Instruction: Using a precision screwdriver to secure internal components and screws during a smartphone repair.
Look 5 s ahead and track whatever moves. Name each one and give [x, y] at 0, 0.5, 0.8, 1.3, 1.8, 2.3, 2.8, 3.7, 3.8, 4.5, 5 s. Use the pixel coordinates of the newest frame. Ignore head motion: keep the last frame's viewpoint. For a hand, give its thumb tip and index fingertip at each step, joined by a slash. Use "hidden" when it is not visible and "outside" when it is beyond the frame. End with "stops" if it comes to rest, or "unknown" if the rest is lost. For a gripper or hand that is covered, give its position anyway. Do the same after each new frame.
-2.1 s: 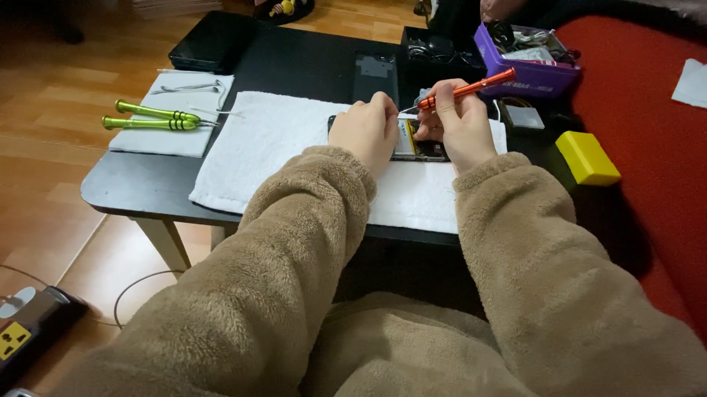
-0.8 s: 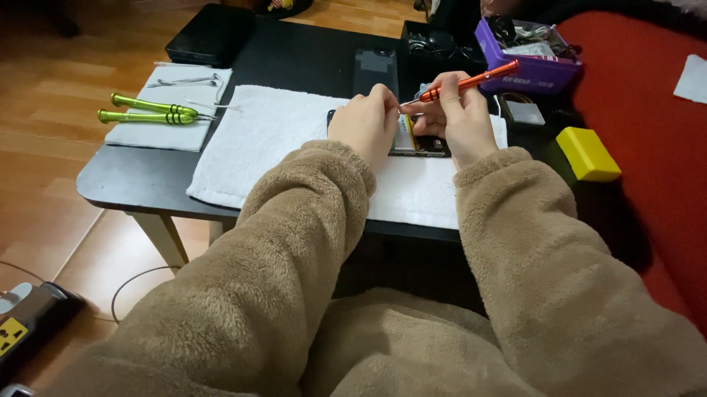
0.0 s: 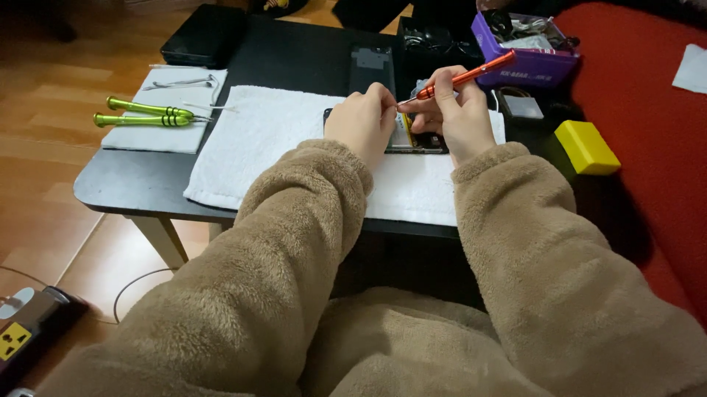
red precision screwdriver: [461, 78] [460, 80] [461, 80] [458, 81] [494, 72] [499, 70] [495, 82] [499, 92] [501, 91] [491, 93] [484, 85]
left hand: [393, 106]/[389, 109] [393, 107]/[389, 113] [394, 106]/[390, 110] [390, 109]/[387, 111] [390, 118]/[393, 116] [393, 116]/[395, 117] [392, 120]/[394, 86] stops
right hand: [439, 68]/[430, 85] [434, 70]/[430, 90] [432, 71]/[429, 88] [433, 73]/[425, 89] [473, 60]/[461, 80] [472, 75]/[467, 91] [468, 92]/[467, 103] [467, 100]/[468, 115] [470, 99]/[470, 115] [460, 107]/[460, 122] [457, 74]/[483, 140]

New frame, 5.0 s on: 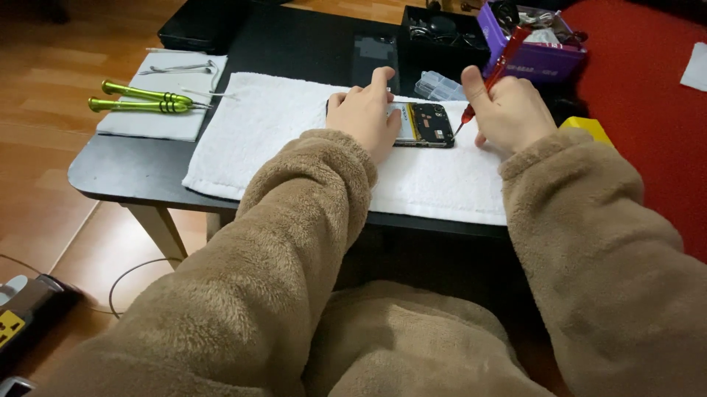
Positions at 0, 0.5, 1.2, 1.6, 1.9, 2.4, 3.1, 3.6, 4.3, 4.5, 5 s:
left hand: [393, 111]/[394, 77] [390, 113]/[396, 82] [390, 110]/[395, 98] stops
right hand: [465, 65]/[489, 134] [468, 94]/[474, 102] [472, 102]/[469, 98] [472, 86]/[487, 122] [478, 101]/[466, 100] [453, 79]/[466, 117] [462, 108]/[465, 107] [469, 97]/[462, 88] [462, 102]/[481, 112] [467, 95]/[470, 96] [460, 101]/[475, 110]

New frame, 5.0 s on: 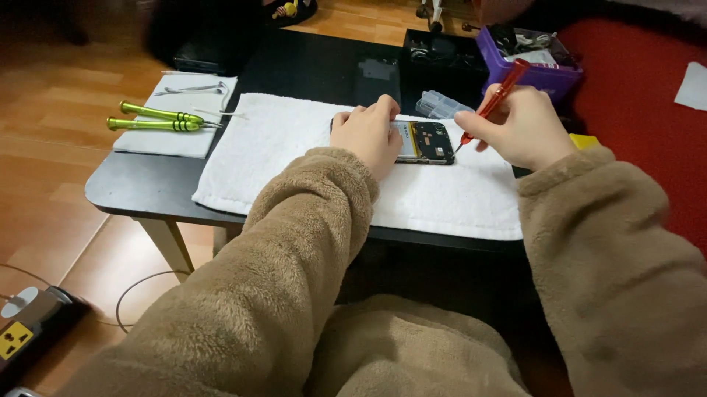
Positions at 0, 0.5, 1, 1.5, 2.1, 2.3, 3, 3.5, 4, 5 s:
red precision screwdriver: [493, 103] [495, 103] [493, 106] [493, 107] [492, 105] [490, 102] [489, 103] [493, 109] [506, 96] [447, 88]
right hand: [459, 120]/[474, 129] [472, 128]/[466, 121] [453, 125]/[473, 136] [448, 122]/[475, 143] [444, 107]/[486, 142] [446, 110]/[477, 138] [455, 128]/[469, 131] [447, 123]/[478, 138] [462, 112]/[482, 122] [425, 100]/[419, 102]

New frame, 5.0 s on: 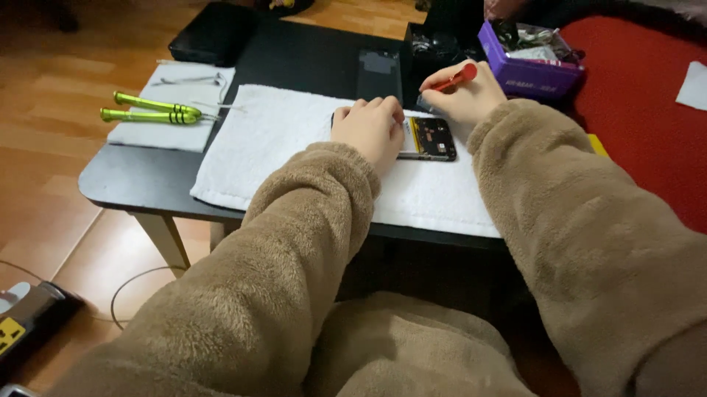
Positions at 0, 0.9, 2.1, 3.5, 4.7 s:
red precision screwdriver: [450, 82] [447, 74] [455, 83] [454, 91] [445, 101]
right hand: [426, 94]/[421, 95] [433, 96]/[425, 102] [449, 101]/[431, 101] [441, 96]/[435, 111] [434, 109]/[440, 110]

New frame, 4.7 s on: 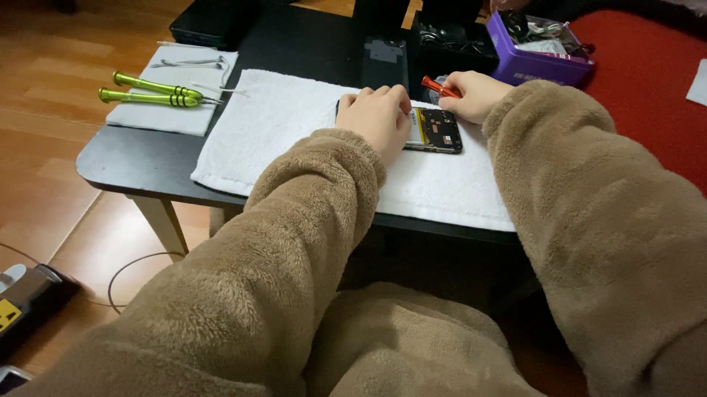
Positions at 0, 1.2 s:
red precision screwdriver: [451, 94] [435, 96]
left hand: [399, 111]/[405, 115] [418, 117]/[420, 109]
right hand: [439, 102]/[445, 103] [425, 102]/[429, 116]

